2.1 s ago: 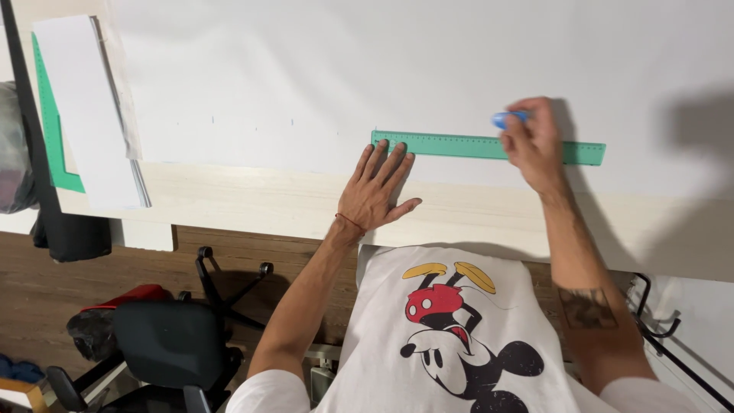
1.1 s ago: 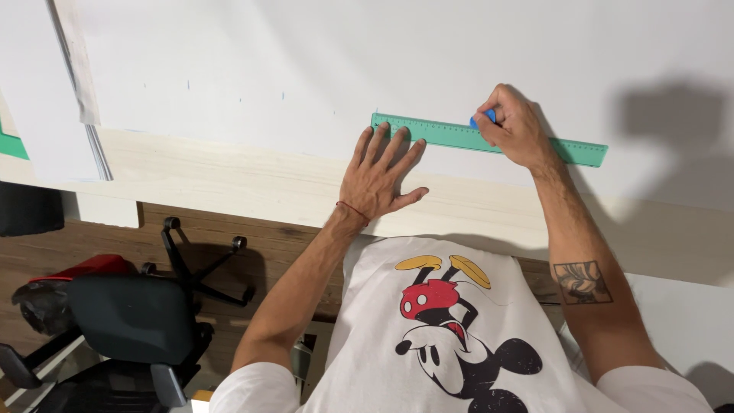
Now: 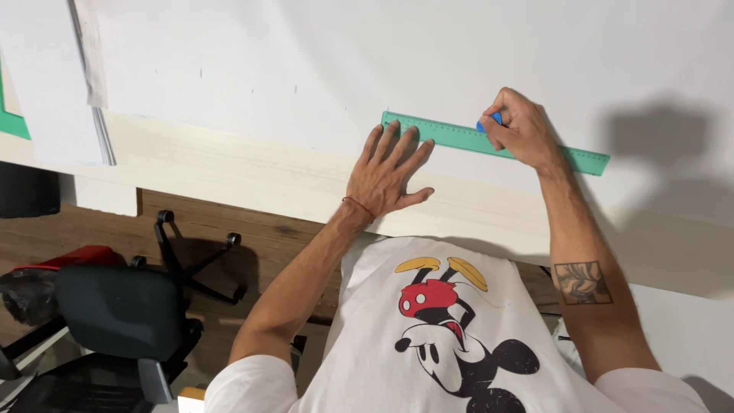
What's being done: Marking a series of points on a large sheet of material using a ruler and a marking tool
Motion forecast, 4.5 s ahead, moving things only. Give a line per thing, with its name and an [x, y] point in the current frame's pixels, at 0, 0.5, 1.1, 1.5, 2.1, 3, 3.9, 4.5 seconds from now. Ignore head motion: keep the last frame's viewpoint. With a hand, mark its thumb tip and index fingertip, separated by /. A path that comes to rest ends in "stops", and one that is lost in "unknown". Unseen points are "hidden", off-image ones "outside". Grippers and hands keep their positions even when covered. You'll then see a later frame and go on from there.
blue marking chalk: [490, 122] [580, 122] [579, 134] [579, 141] [578, 139] [577, 141] [489, 121] [491, 114]
left hand: [436, 190]/[435, 141] [462, 200]/[455, 137] [463, 200]/[462, 140] [457, 202]/[460, 139] [457, 206]/[461, 139] [456, 207]/[462, 139] [451, 206]/[462, 138] [451, 201]/[462, 139]
right hand: [484, 122]/[486, 117] [577, 120]/[589, 120] [570, 136]/[585, 135] [570, 142]/[585, 141] [569, 141]/[583, 140] [566, 142]/[581, 143] [481, 123]/[493, 122] [483, 114]/[496, 115]

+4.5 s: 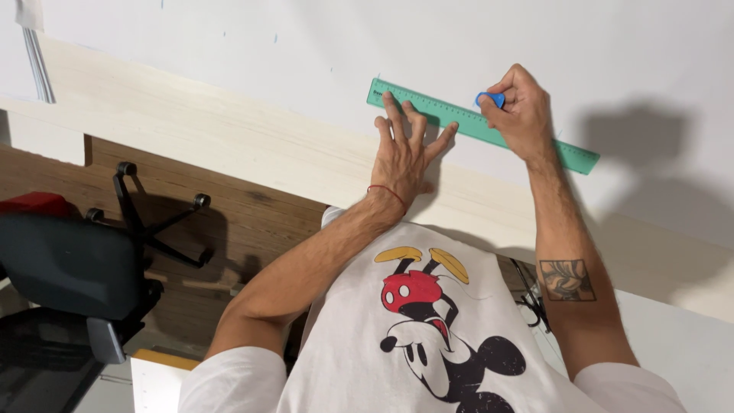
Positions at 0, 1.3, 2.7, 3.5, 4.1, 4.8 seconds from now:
green plastic ruler: [481, 126] [488, 127] [635, 179] stops
blue marking chalk: [491, 100] [571, 185] [732, 211] [654, 165] stops
left hand: [436, 188]/[457, 123] [421, 189]/[458, 123] [585, 221]/[599, 175] [598, 221]/[605, 175] stops
right hand: [482, 98]/[496, 101] [564, 182]/[574, 176] [729, 209]/outside [648, 162]/[658, 164] stops

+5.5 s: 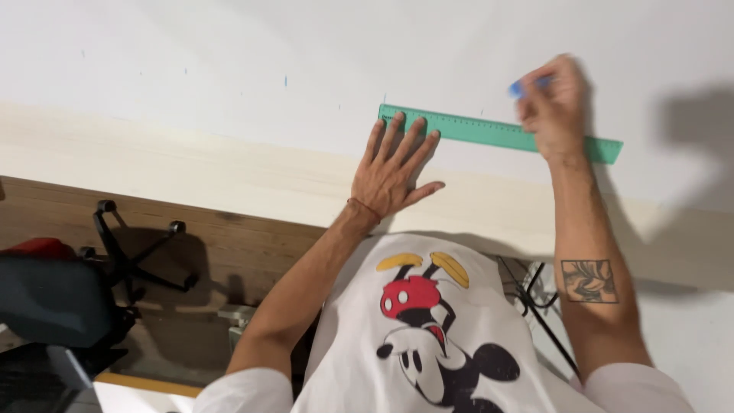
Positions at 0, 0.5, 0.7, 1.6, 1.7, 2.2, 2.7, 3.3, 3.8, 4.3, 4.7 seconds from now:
green plastic ruler: [499, 134] [526, 147] [577, 153] [594, 148] stops
blue marking chalk: [528, 86] [613, 188] [672, 201] [687, 190] [704, 169] [656, 130] [593, 127] [589, 122] [588, 127] [713, 141] [680, 140]
left hand: [445, 186]/[437, 132] [471, 204]/[467, 151] [523, 207]/[522, 156] [544, 201]/[540, 149] [543, 200]/[539, 149] [547, 197]/[542, 148] [546, 197]/[541, 146] [543, 194]/[538, 143] [540, 198]/[535, 143] [550, 205]/[552, 143] [553, 206]/[557, 141]
right hand: [519, 74]/[537, 80] [612, 190]/[612, 179] [670, 206]/[670, 193] [687, 193]/[687, 188] [703, 169]/[709, 170] [649, 135]/[652, 127] [586, 129]/[593, 128] [580, 125]/[593, 125] [579, 127]/[589, 126] [704, 142]/[718, 137] [674, 141]/[682, 140]

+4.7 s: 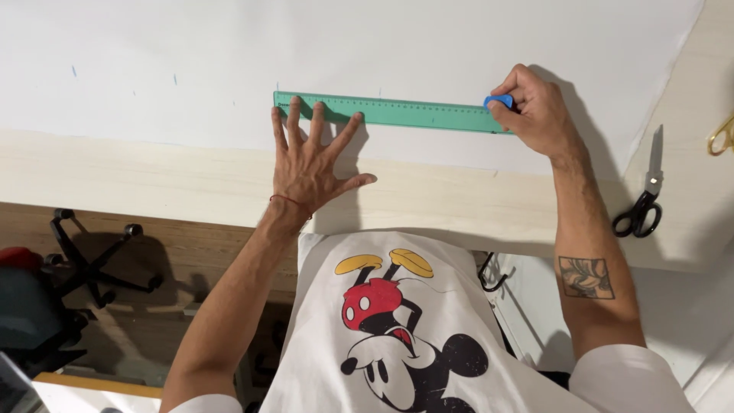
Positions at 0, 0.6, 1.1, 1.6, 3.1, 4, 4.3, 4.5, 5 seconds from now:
green plastic ruler: [401, 114] [401, 114] [401, 114] [426, 123] [514, 123] [510, 116] stops
blue marking chalk: [498, 102] [502, 94] [502, 98] [541, 142] [616, 159] [629, 103] [613, 104] [603, 105] [604, 104]
left hand: [376, 183]/[360, 113] [376, 183]/[361, 112] [375, 181]/[362, 113] [389, 182]/[378, 127] [489, 174]/[480, 127] [492, 173]/[478, 123] stops
right hand: [492, 104]/[500, 103] [493, 95]/[504, 93] [491, 101]/[496, 91] [532, 140]/[544, 129] [610, 164]/[614, 148] [626, 103]/[632, 96] [608, 104]/[617, 102] [599, 105]/[608, 102] [599, 103]/[606, 101]

